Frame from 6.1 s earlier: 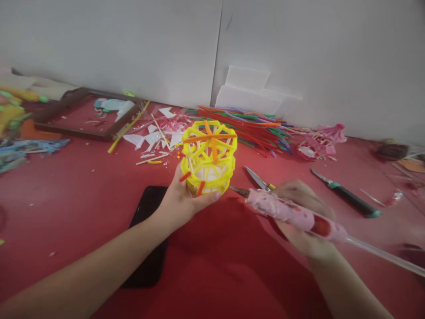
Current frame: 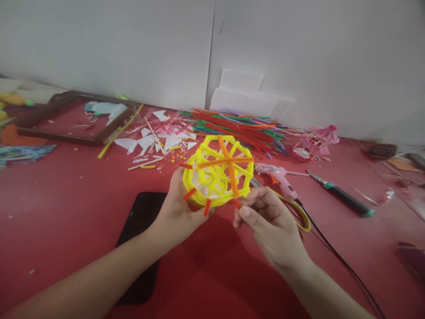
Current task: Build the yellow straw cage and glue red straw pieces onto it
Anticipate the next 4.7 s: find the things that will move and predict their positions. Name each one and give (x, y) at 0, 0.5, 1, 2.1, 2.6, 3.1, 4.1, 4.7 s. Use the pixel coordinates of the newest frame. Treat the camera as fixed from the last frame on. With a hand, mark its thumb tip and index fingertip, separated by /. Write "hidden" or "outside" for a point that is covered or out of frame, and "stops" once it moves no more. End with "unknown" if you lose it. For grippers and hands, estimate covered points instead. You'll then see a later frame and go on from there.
yellow straw cage: (218, 172) (223, 176) (223, 176) hidden hidden hidden (227, 174) (228, 174)
short red straw piece: (237, 204) (233, 209) hidden hidden hidden hidden (227, 206) (226, 209)
left hand: (219, 204)/(201, 167) (223, 209)/(208, 173) (222, 208)/(206, 175) unknown
right hand: (243, 208)/(249, 203) (237, 205)/(251, 200) (234, 207)/(250, 201) (234, 209)/(247, 202) (233, 209)/(245, 201) (235, 207)/(232, 201) (252, 196)/(263, 192) (248, 198)/(260, 194)

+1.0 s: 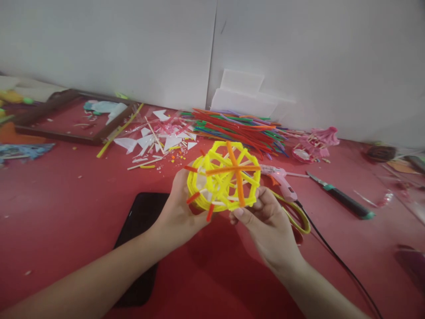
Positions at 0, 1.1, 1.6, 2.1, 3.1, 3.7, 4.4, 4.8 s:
short red straw piece: hidden hidden hidden hidden (227, 207) (226, 210) (226, 214) (225, 216)
right hand: (235, 208)/(251, 202) (234, 211)/(248, 204) (234, 211)/(245, 203) (235, 208)/(232, 202) (253, 198)/(263, 194) (249, 200)/(260, 195) (245, 203)/(258, 198) (252, 202)/(259, 196)

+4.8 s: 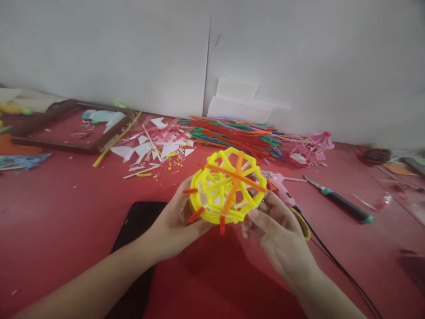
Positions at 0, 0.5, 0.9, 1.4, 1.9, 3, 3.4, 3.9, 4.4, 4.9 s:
yellow straw cage: (228, 186) (229, 189) (228, 193) (226, 192) (220, 190) (213, 188) (221, 192) (224, 197) (229, 183) (234, 177)
short red straw piece: (222, 225) (222, 229) (222, 230) (221, 229) (216, 225) (223, 216) (221, 213) (220, 209) (218, 206) (222, 201)
short red straw piece: hidden hidden hidden hidden (238, 218) (241, 198) (240, 200) (239, 204) (237, 208) (241, 203)
left hand: (220, 216)/(210, 182) (218, 220)/(212, 181) (218, 219)/(212, 181) (225, 217)/(214, 179) (216, 219)/(211, 189) (207, 211)/(206, 183) (210, 217)/(205, 185) (215, 217)/(209, 185) (207, 224)/(208, 185) (188, 181)/(183, 180)
right hand: (248, 210)/(256, 203) (244, 215)/(253, 203) (241, 215)/(252, 206) (243, 212)/(250, 203) (237, 211)/(232, 212) (233, 213)/(229, 220) (227, 218)/(219, 216) (226, 220)/(218, 217) (239, 207)/(237, 214) (249, 198)/(246, 213)

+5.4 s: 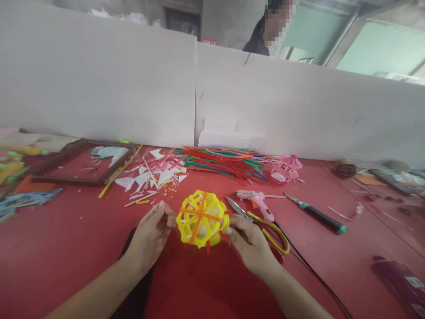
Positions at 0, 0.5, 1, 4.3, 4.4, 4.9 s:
yellow straw cage: (203, 219) (201, 225) (196, 213) hidden (176, 202) (184, 200)
scissors with red and yellow handles: (252, 221) (252, 221) (250, 219) (233, 235) (239, 230) (243, 228)
short red straw piece: (208, 247) (213, 249) (208, 234) hidden (201, 206) (194, 220)
short red straw piece: (224, 237) (225, 235) (218, 218) hidden (202, 190) (203, 207)
left hand: (173, 202)/(167, 211) (177, 213)/(193, 201) (172, 213)/(186, 209) unknown
right hand: (225, 226)/(220, 234) (225, 226)/(221, 235) (253, 208)/(253, 204) (221, 253)/(230, 264) (226, 245)/(237, 251) (239, 236)/(250, 256)

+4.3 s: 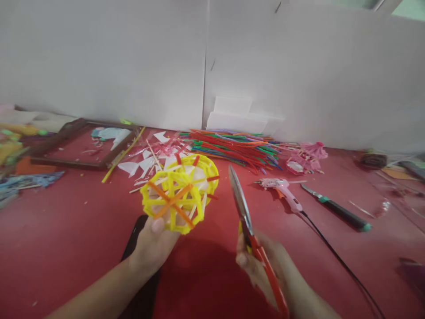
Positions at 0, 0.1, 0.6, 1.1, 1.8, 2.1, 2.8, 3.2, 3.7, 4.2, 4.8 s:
yellow straw cage: hidden (183, 193) (191, 190) (202, 190) (201, 197) (200, 197) (198, 194) (199, 195) (199, 195) (199, 195) (194, 192)
scissors with red and yellow handles: (249, 232) (255, 226) (257, 223) (269, 259) (263, 263) (262, 262) (261, 259) (261, 260) (260, 258) (261, 262) (261, 268)
short red straw piece: hidden (213, 199) (203, 211) (216, 211) (213, 218) (212, 217) (211, 215) (213, 216) (213, 216) (212, 215) (205, 213)
short red straw piece: hidden (214, 180) (214, 199) (226, 196) (224, 204) (224, 203) (223, 200) (224, 201) (224, 201) (223, 200) (218, 199)
right hand: (236, 252)/(243, 261) (241, 242)/(251, 247) (256, 232)/(265, 251) (284, 285)/(276, 291) (273, 291)/(272, 300) unknown

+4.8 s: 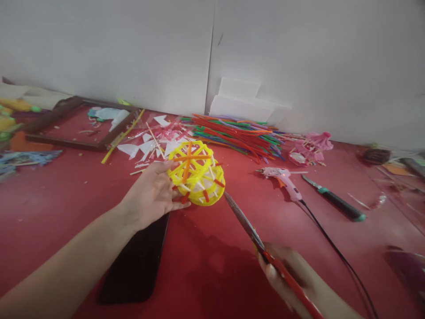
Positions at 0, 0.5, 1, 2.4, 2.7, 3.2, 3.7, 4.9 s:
yellow straw cage: (197, 173) (191, 167) (191, 165) (186, 145) (191, 150) (188, 152) (223, 155) (223, 155)
scissors with red and yellow handles: (260, 247) (270, 233) (268, 225) (248, 210) stops
short red straw piece: (206, 196) (200, 193) (200, 189) hidden hidden hidden hidden hidden
short red straw piece: (219, 183) (214, 181) (212, 177) hidden hidden hidden hidden hidden
bunch of long red straws: hidden hidden hidden hidden (233, 125) (259, 163) (250, 220) (214, 235)
left hand: (180, 162)/(191, 163) (168, 157)/(179, 155) (171, 156)/(181, 153) (174, 139)/(178, 146) (182, 142)/(181, 147) (175, 139)/(176, 145) unknown
right hand: (261, 271)/(270, 285) (262, 251)/(276, 246) (267, 238)/(275, 235) (221, 137)/(220, 135) (227, 120)/(224, 119) (238, 122)/(239, 126) (242, 202)/(234, 201) (237, 206)/(233, 202)

